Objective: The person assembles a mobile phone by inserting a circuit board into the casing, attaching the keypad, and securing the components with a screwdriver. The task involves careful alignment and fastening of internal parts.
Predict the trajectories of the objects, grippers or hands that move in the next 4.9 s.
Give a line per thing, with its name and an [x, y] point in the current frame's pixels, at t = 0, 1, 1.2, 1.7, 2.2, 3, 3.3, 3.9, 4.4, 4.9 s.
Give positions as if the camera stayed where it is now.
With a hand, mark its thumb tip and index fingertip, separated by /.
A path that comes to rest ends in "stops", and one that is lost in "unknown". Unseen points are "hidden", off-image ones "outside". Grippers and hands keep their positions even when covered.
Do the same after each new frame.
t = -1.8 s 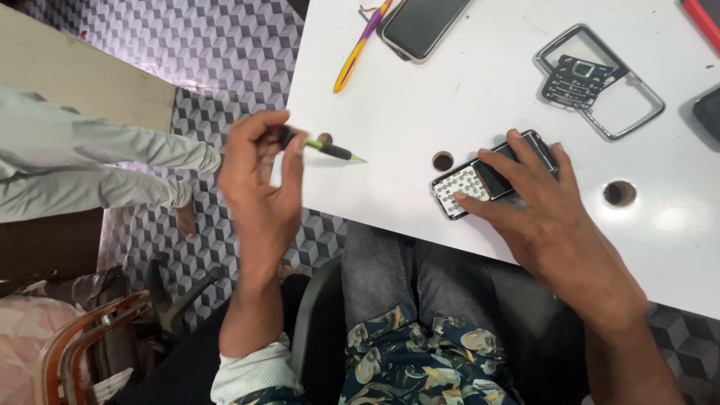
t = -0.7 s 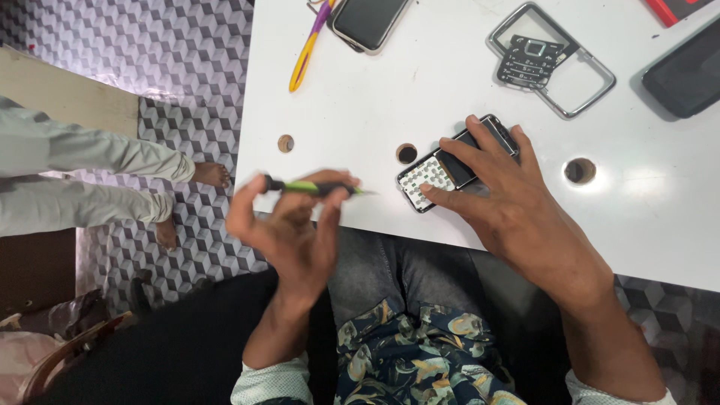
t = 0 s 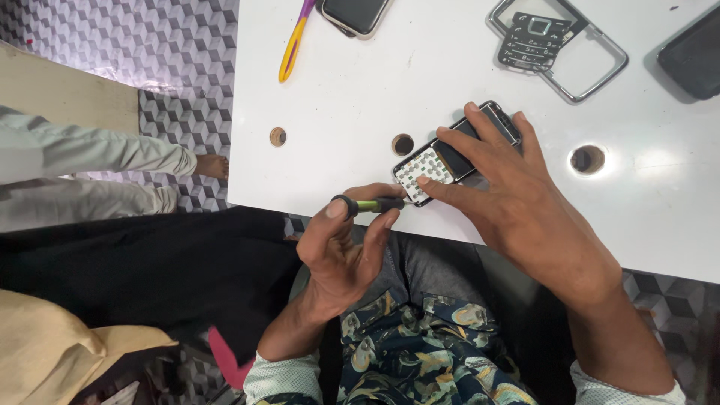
green and black screwdriver: [377, 205] [372, 211] [374, 207] [370, 203] [353, 178] [348, 164] [349, 163] [347, 165] [335, 166] [348, 174]
left hand: [390, 214]/[344, 204] [385, 216]/[334, 211] [387, 214]/[340, 204] [381, 213]/[327, 199] [361, 186]/[298, 153] [359, 172]/[297, 128] [359, 171]/[297, 127] [359, 173]/[293, 132] [343, 172]/[277, 141] [368, 184]/[300, 136]

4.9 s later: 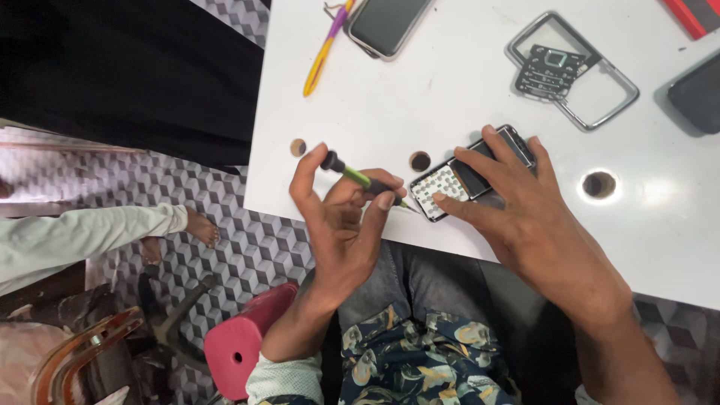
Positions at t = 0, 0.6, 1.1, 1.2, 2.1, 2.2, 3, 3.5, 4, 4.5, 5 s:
green and black screwdriver: [369, 183] [392, 209] [396, 208] [396, 207] [402, 219] [397, 213] [426, 230] [409, 216] [410, 214] [422, 219] [417, 228]
left hand: [385, 193]/[327, 146] [405, 223]/[361, 199] [410, 221]/[367, 197] [409, 220]/[366, 195] [413, 233]/[372, 213] [401, 226]/[370, 200] [430, 243]/[424, 229] [433, 242]/[402, 217] [428, 237]/[392, 212] [453, 234]/[413, 207] [446, 234]/[417, 226]

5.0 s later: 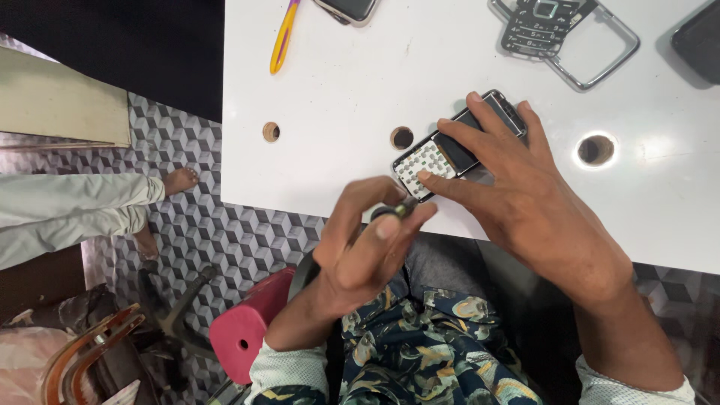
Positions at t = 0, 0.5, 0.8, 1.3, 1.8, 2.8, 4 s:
left hand: [431, 214]/[396, 208] [418, 213]/[378, 209] [428, 226]/[382, 196] [431, 214]/[390, 194] [430, 215]/[384, 213] [431, 224]/[375, 198] [415, 221]/[412, 202]

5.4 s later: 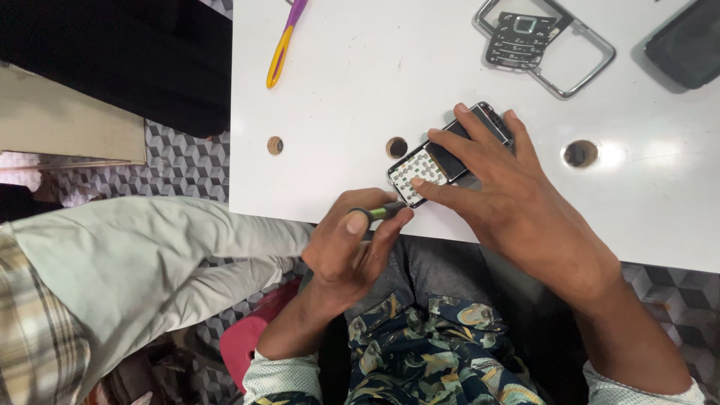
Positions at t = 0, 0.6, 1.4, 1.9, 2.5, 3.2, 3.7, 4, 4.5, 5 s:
green and black screwdriver: [381, 213] [385, 218] [389, 221] [301, 193] [441, 45] outside outside outside outside outside
left hand: [407, 215]/[354, 210] [406, 228]/[375, 216] [412, 228]/[392, 215] [322, 201]/[238, 164] [493, 44]/[478, 29] outside outside outside outside outside

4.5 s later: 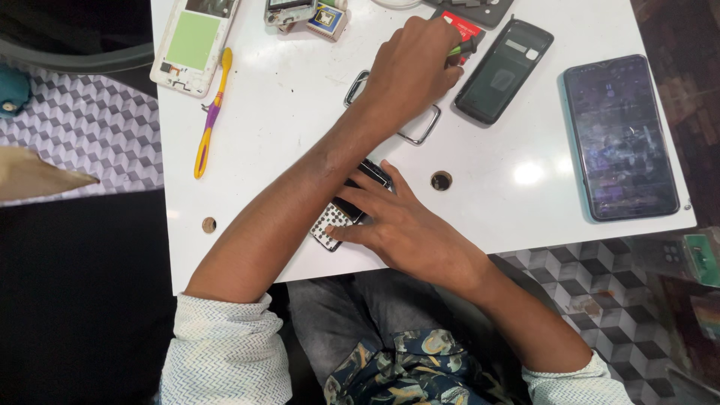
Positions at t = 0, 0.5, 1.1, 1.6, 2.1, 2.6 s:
green and black screwdriver: [449, 53] [468, 53] [267, 207] [273, 240] [284, 243] [285, 244]
left hand: [455, 68]/[445, 60] [456, 58]/[460, 50] [294, 213]/[287, 203] [297, 242]/[296, 233] [299, 247]/[302, 242] [296, 255]/[291, 224]
right hand: [362, 241]/[327, 235] [361, 242]/[332, 233] [357, 247]/[330, 235] [358, 252]/[323, 240] [377, 253]/[328, 240] [391, 259]/[343, 246]

